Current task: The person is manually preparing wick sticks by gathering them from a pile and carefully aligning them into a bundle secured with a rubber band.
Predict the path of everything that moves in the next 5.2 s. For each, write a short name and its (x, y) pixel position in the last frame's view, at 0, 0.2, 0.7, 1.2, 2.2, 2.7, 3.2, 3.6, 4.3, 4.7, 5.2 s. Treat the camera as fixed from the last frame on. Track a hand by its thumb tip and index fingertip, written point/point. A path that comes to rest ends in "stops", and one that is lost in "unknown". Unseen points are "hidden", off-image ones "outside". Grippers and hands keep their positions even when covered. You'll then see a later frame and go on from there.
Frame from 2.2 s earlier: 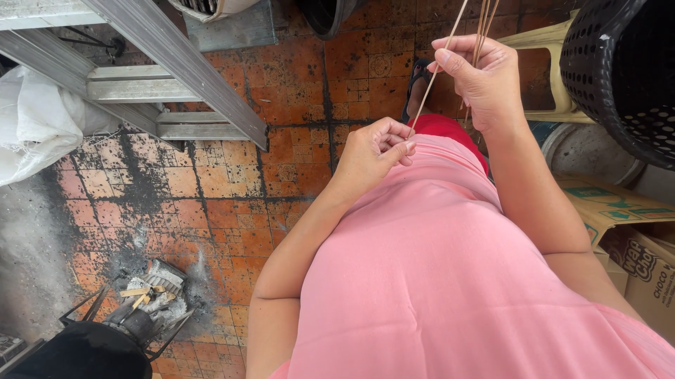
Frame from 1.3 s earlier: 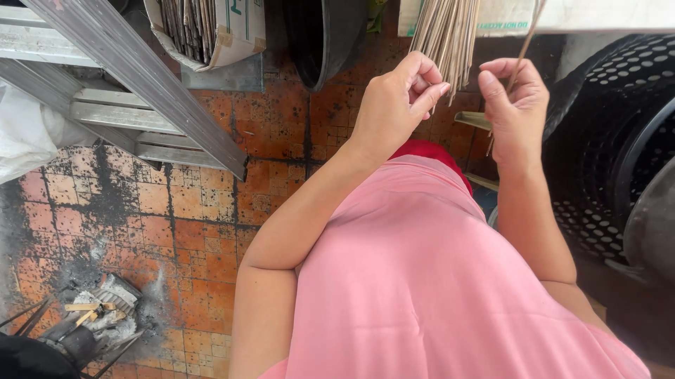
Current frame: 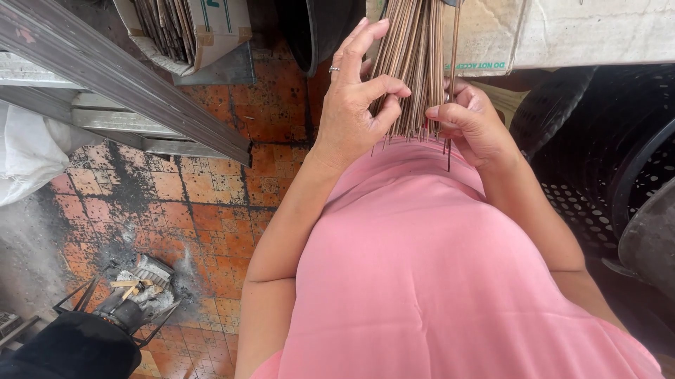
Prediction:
large banded bundle of sticks: (413, 58) (410, 60) (412, 59) (412, 64) (414, 65) (411, 66) (409, 71) stops
small bunch of thin sticks: (455, 58) (443, 62) (441, 62) (441, 66) (440, 70) (439, 70) (444, 71) (462, 74) stops
left hand: (390, 93)/(407, 98) (407, 95)/(405, 95) (404, 100)/(396, 108) (393, 109)/(387, 108) (395, 100)/(395, 104) (395, 104)/(387, 104) (391, 110)/(368, 64) (378, 109)/(360, 69) (373, 109)/(355, 68) (373, 107)/(356, 67) (382, 102)/(405, 101)
right hand: (429, 113)/(430, 88) (420, 113)/(422, 90) (414, 111)/(410, 92) (417, 109)/(411, 93) (412, 112)/(407, 93) (416, 109)/(413, 93) (405, 124)/(404, 96) (416, 126)/(412, 99) (416, 127)/(410, 98) (413, 125)/(406, 90) (415, 118)/(419, 91)

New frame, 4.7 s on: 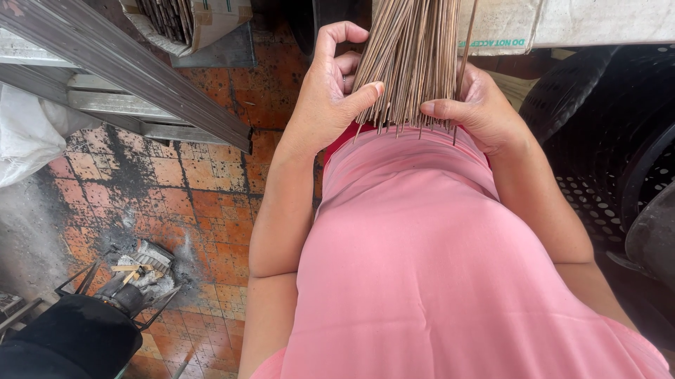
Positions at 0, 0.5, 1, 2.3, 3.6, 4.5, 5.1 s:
large banded bundle of sticks: (413, 51) (415, 51) (421, 50) (422, 47) (420, 72) (420, 72) (433, 64)
small bunch of thin sticks: (466, 51) (471, 52) (472, 53) (505, 49) (490, 84) (501, 78) (450, 63)
left hand: (381, 87)/(364, 43) (390, 82)/(415, 82) (418, 89)/(406, 97) (420, 101)/(408, 105) (407, 178)/(401, 174) (429, 185)/(424, 185) (435, 99)/(417, 59)
right hand: (422, 108)/(416, 71) (424, 101)/(429, 72) (429, 102)/(427, 71) (448, 91)/(447, 99) (424, 162)/(433, 143) (421, 133)/(422, 105) (433, 107)/(446, 100)

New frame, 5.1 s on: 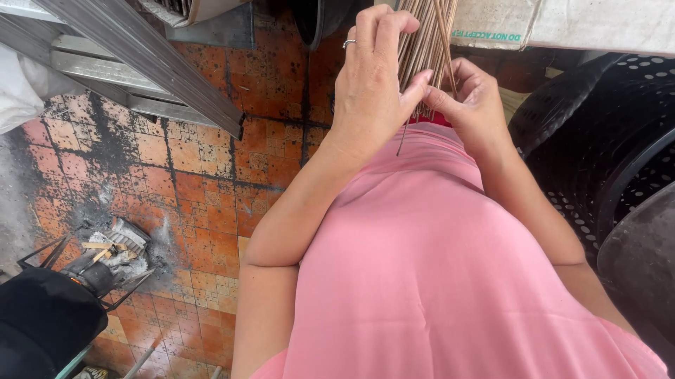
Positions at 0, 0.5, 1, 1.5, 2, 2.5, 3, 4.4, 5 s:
small bunch of thin sticks: (445, 44) (468, 47) (449, 50) (464, 45) (465, 47) (466, 47) (460, 49) (463, 53) (450, 51)
left hand: (426, 79)/(411, 30) (380, 73)/(425, 59) (395, 73)/(408, 70) (397, 71)/(407, 65) (415, 73)/(409, 73) (410, 68)/(403, 72) (407, 88)/(398, 86) (399, 74)/(413, 71) (420, 75)/(413, 77)
right hand: (423, 88)/(438, 83) (431, 85)/(446, 81) (420, 89)/(426, 64) (421, 95)/(416, 71) (421, 95)/(423, 62) (423, 94)/(422, 62) (422, 95)/(423, 71) (430, 91)/(441, 56) (418, 92)/(415, 72)

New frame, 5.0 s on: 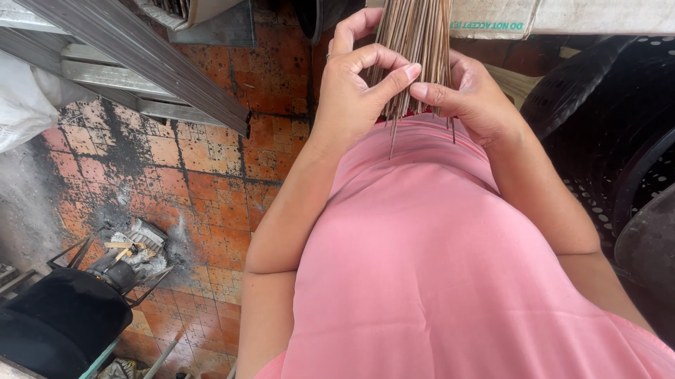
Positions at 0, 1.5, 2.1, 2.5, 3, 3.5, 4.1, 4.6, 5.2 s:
large banded bundle of sticks: (413, 38) (338, 185) (338, 185) (338, 185) (338, 185) (338, 185) (372, 50) outside outside
small bunch of thin sticks: (447, 44) (382, 174) (385, 199) (381, 181) (388, 192) (460, 181) (451, 30) outside outside
single thin stick: hidden (338, 184) (341, 202) (342, 186) (339, 200) (354, 179) hidden hidden hidden
left hand: (416, 71)/(409, 74) (323, 242)/(321, 235) (319, 250)/(333, 248) (319, 241)/(337, 232) (317, 260)/(320, 262) (346, 197)/(348, 184) (397, 168)/(416, 150) (325, 3)/(370, 22) outside
right hand: (415, 89)/(412, 67) (336, 199)/(339, 170) (337, 214)/(343, 186) (337, 210)/(337, 182) (335, 208)/(341, 182) (409, 188)/(409, 180) (424, 95)/(417, 82) (411, 90)/(399, 80) (527, 4)/outside

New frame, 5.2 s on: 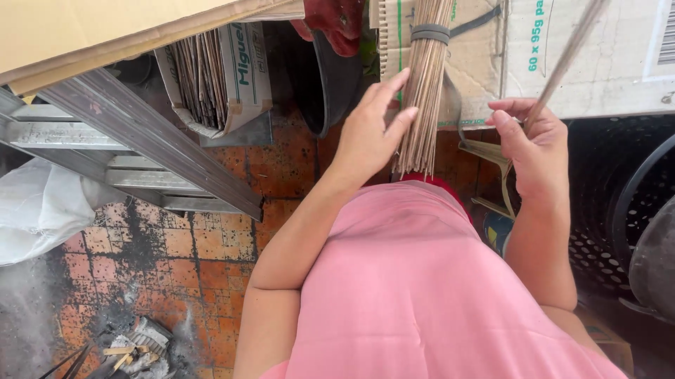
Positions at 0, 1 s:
large banded bundle of sticks: (426, 79) (414, 98)
small bunch of thin sticks: (562, 63) (435, 93)
left hand: (416, 113)/(411, 73) (397, 128)/(393, 87)
right hand: (497, 116)/(494, 110) (425, 137)/(450, 111)

